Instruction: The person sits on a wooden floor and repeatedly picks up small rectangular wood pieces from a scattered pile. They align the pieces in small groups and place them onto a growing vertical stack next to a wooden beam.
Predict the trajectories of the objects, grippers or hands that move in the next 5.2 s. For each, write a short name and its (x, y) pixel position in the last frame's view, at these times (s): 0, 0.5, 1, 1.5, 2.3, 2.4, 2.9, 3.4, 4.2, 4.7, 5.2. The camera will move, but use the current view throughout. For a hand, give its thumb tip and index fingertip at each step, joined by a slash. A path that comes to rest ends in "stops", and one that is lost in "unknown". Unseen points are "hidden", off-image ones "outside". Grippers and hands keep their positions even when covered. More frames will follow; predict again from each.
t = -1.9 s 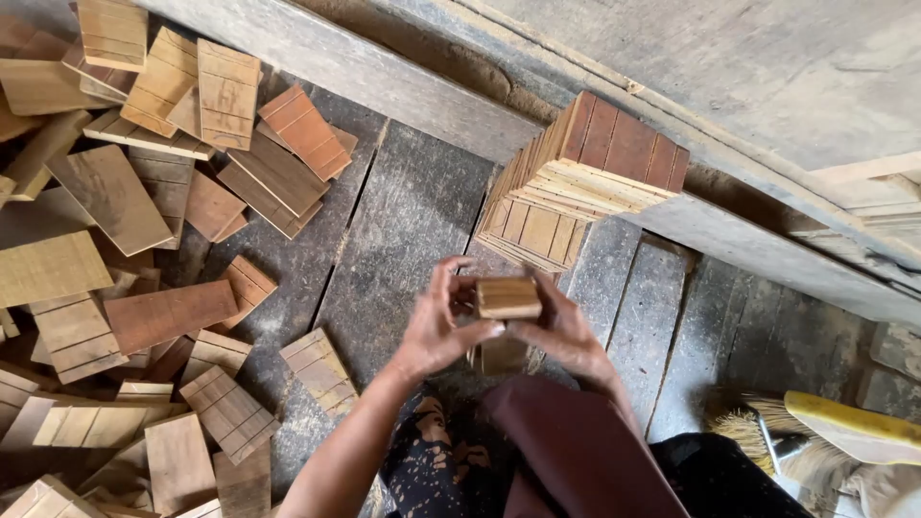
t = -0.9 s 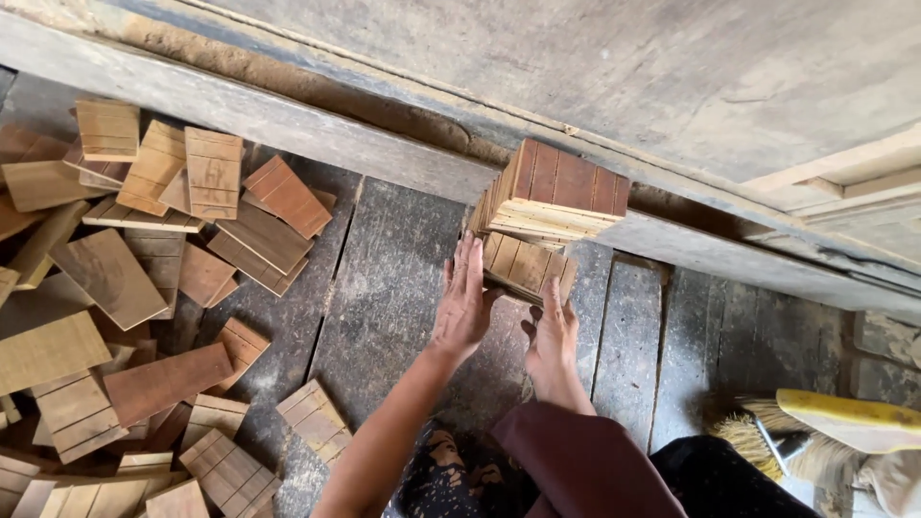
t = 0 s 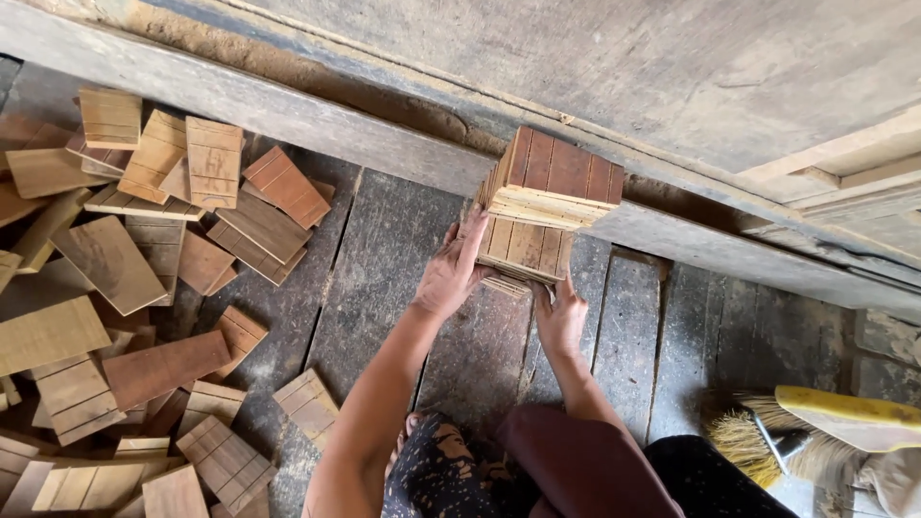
bundle of grooved wood pieces: hidden hidden hidden hidden (312, 407) (325, 393) (356, 356) (343, 373) (375, 399) (338, 357) (362, 354)
long reddish-brown wood piece: (166, 368) (166, 368) (173, 365) (225, 377) hidden hidden hidden hidden hidden hidden hidden
tan grooved wood piece: (78, 399) (78, 399) (78, 399) (78, 399) (78, 399) (78, 399) (159, 369) hidden hidden hidden hidden
yellowish wood piece: (50, 335) (50, 335) (50, 335) (50, 335) (50, 335) (50, 335) (85, 332) (102, 354) stops
brown grooved wood piece: hidden hidden hidden hidden hidden hidden hidden (304, 339) (311, 340) (307, 367) hidden
brown grooved wood piece: hidden hidden hidden hidden hidden hidden hidden (239, 338) (239, 338) (239, 338) (258, 341)
left hand: (500, 273)/(487, 215) (454, 312)/(424, 250) (133, 407)/(128, 352) (217, 408)/(235, 420) (254, 387)/(296, 414) (227, 366)/(232, 368) (191, 395)/(129, 375) (339, 428)/(305, 359) (324, 364)/(295, 322) (284, 374)/(310, 339) (256, 359)/(274, 319)
right hand: (529, 282)/(546, 263) (516, 309)/(566, 285) (386, 350)/(388, 320) (327, 434)/(311, 381) (345, 428)/(312, 374) (346, 421)/(328, 361) (351, 385)/(368, 326) (361, 400)/(348, 347) (406, 429)/(371, 375) (315, 396)/(353, 322) (344, 386)/(380, 316)

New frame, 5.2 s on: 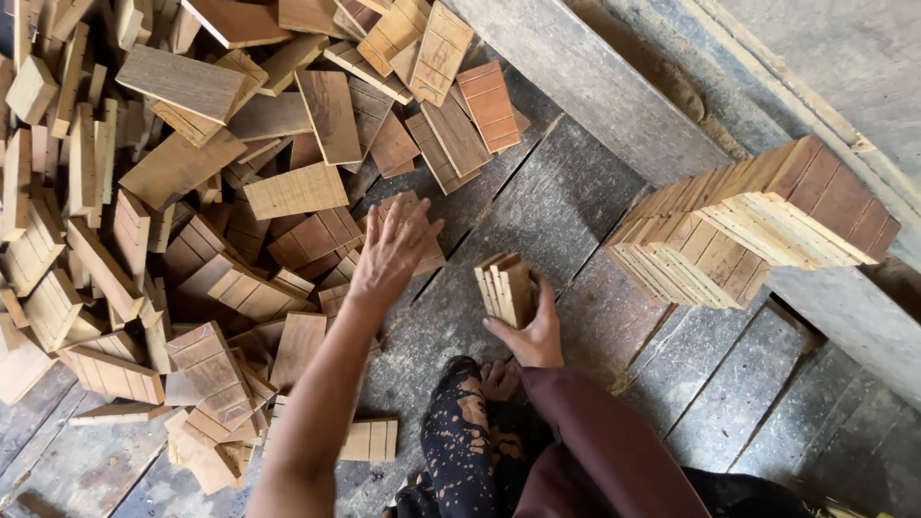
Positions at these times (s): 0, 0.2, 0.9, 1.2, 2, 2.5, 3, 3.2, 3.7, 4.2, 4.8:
bundle of grooved wood pieces: (505, 291) (523, 290) (490, 280) (507, 306) (505, 310) (524, 310) (755, 278) (763, 273) (753, 268) (760, 261) (760, 261)
left hand: (405, 252)/(438, 224) (403, 244)/(425, 231) (511, 321)/(494, 273) (488, 336)/(504, 279) (518, 342)/(500, 276) (503, 349)/(491, 296) (501, 309)/(491, 266) (495, 318)/(485, 279) (495, 323)/(486, 285) (496, 319)/(486, 285) (485, 323)/(473, 289)
right hand: (482, 312)/(532, 263) (493, 313)/(546, 268) (478, 327)/(512, 262) (494, 324)/(506, 268) (503, 326)/(506, 266) (513, 338)/(525, 280) (771, 309)/(751, 308) (789, 300)/(761, 302) (750, 302)/(746, 302) (753, 307)/(762, 322) (776, 294)/(804, 312)

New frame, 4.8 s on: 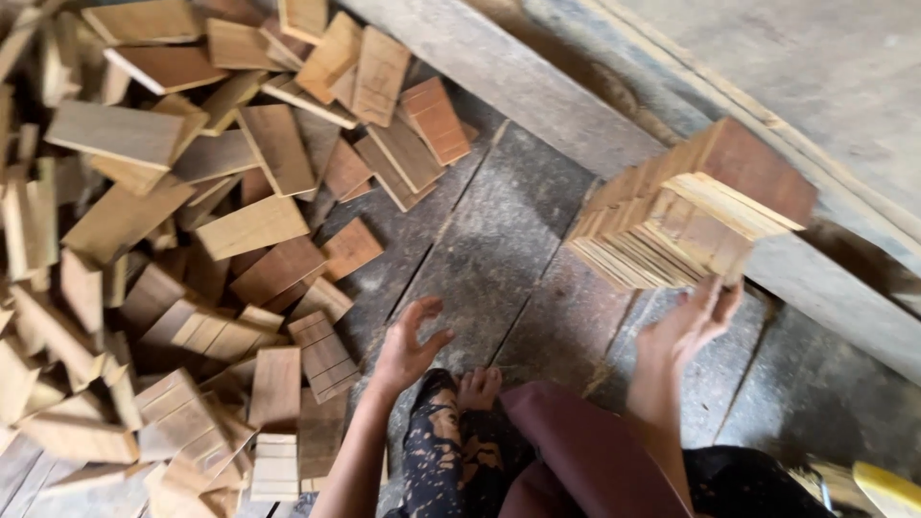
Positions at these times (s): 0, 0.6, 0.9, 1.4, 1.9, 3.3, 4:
bundle of grooved wood pieces: hidden hidden hidden hidden hidden (452, 290) (425, 295)
yellowish wood piece: (252, 227) (224, 237) (232, 239) (290, 302) (310, 321) (339, 307) hidden
dark-grained wood piece: (278, 148) (278, 148) (276, 150) (387, 247) hidden hidden hidden
gray-brown grooved wood piece: hidden hidden hidden (409, 215) (427, 239) stops
left hand: (455, 333)/(440, 300) (276, 171)/(227, 189) (299, 168)/(211, 187) (374, 270)/(361, 249) (398, 304)/(390, 261) (369, 324)/(357, 281) (367, 292)/(426, 271)
right hand: (719, 268)/(748, 281) (636, 295)/(655, 300) (601, 295)/(622, 282) (476, 290)/(485, 276) (457, 297)/(458, 291) (438, 320)/(475, 275) (400, 326)/(438, 270)

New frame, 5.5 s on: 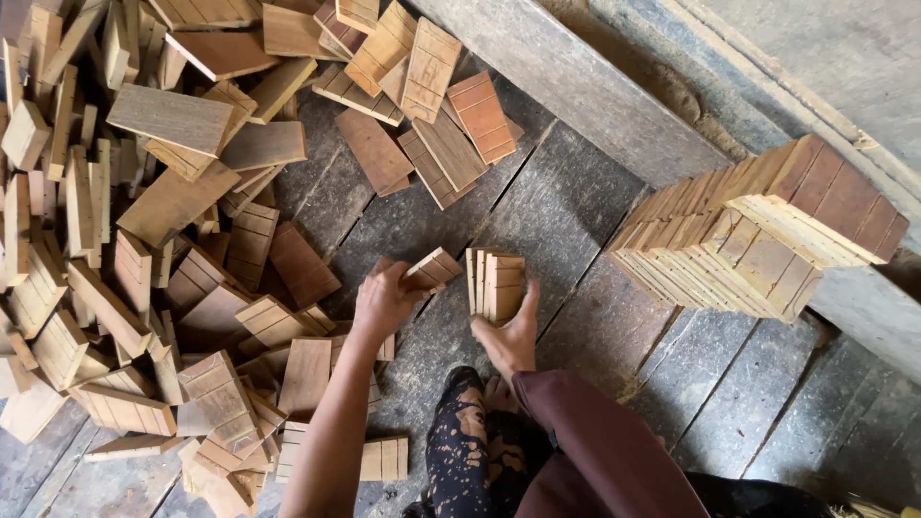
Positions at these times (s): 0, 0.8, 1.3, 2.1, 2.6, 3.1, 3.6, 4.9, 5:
bundle of grooved wood pieces: (497, 285) (495, 283) (498, 300) (503, 318) (508, 318) (509, 315) (732, 332) (808, 270) (821, 271)
left hand: (423, 297)/(412, 276) (502, 331)/(484, 261) (506, 340)/(481, 252) (495, 342)/(490, 254) (500, 343)/(505, 267) (511, 361)/(510, 306) (687, 369)/(664, 234) (770, 298)/(817, 205) (778, 291)/(819, 203)
right hand: (472, 320)/(524, 269) (489, 332)/(514, 265) (509, 316)/(514, 271) (503, 333)/(505, 285) (497, 334)/(506, 287) (510, 353)/(543, 272) (755, 342)/(769, 324) (795, 310)/(863, 307) (835, 319)/(911, 317)

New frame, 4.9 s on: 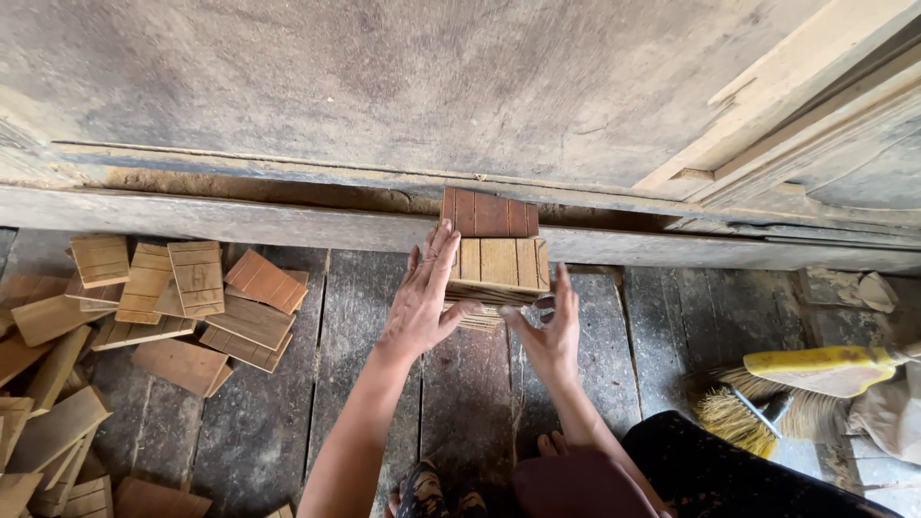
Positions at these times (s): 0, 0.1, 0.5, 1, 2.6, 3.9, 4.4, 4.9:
bundle of grooved wood pieces: hidden hidden hidden hidden hidden (133, 461) (265, 465) (293, 480)
left hand: (484, 301)/(459, 234) (480, 296)/(458, 233) (422, 365)/(404, 313) outside outside (176, 480)/(123, 460) (289, 482)/(273, 447) (266, 442)/(271, 426)
right hand: (508, 297)/(554, 266) (522, 291)/(570, 259) (614, 353)/(593, 275) (553, 444)/(550, 411) (391, 462)/(365, 425) (312, 438)/(305, 400) (328, 438)/(259, 433) (349, 415)/(319, 390)

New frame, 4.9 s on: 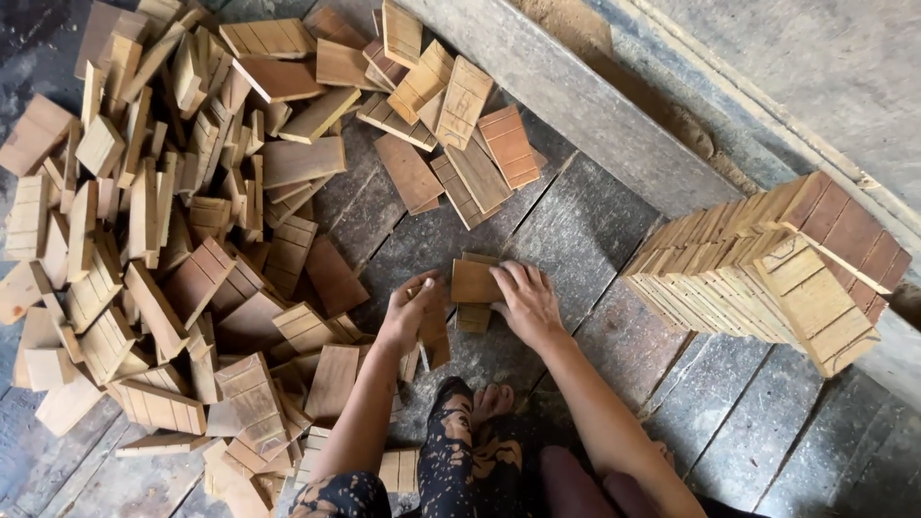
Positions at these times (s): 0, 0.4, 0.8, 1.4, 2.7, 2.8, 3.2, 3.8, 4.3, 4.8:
bundle of grooved wood pieces: (433, 328) (428, 324) (421, 322) (414, 314) (533, 291) (541, 289) (573, 289) (534, 296) (533, 284) (523, 272)
golden grooved wood piece: (476, 281) (491, 283) (482, 309) (503, 297) hidden hidden hidden hidden hidden hidden
gray-brown wood piece: (478, 176) (478, 176) (478, 176) (478, 176) (478, 176) (481, 174) (489, 188) (489, 188) (501, 206) hidden
brown wood piece with pale edge: (458, 194) (458, 194) (458, 194) (458, 194) (458, 194) (455, 184) (501, 234) (518, 283) hidden hidden
left hand: (432, 282)/(437, 272) (417, 279)/(426, 271) (374, 276)/(417, 273) (355, 281)/(401, 269) (454, 210)/(485, 184) (465, 209)/(488, 192) (489, 255)/(497, 232) (481, 237)/(488, 210) (488, 233)/(500, 189) (538, 310)/(530, 256)
right hand: (496, 307)/(490, 270) (487, 312)/(507, 278) (503, 315)/(499, 298) (505, 301)/(534, 298) (511, 321)/(550, 281) (517, 315)/(560, 279) (542, 305)/(585, 282) (508, 318)/(556, 293) (509, 311)/(562, 279) (517, 320)/(560, 260)

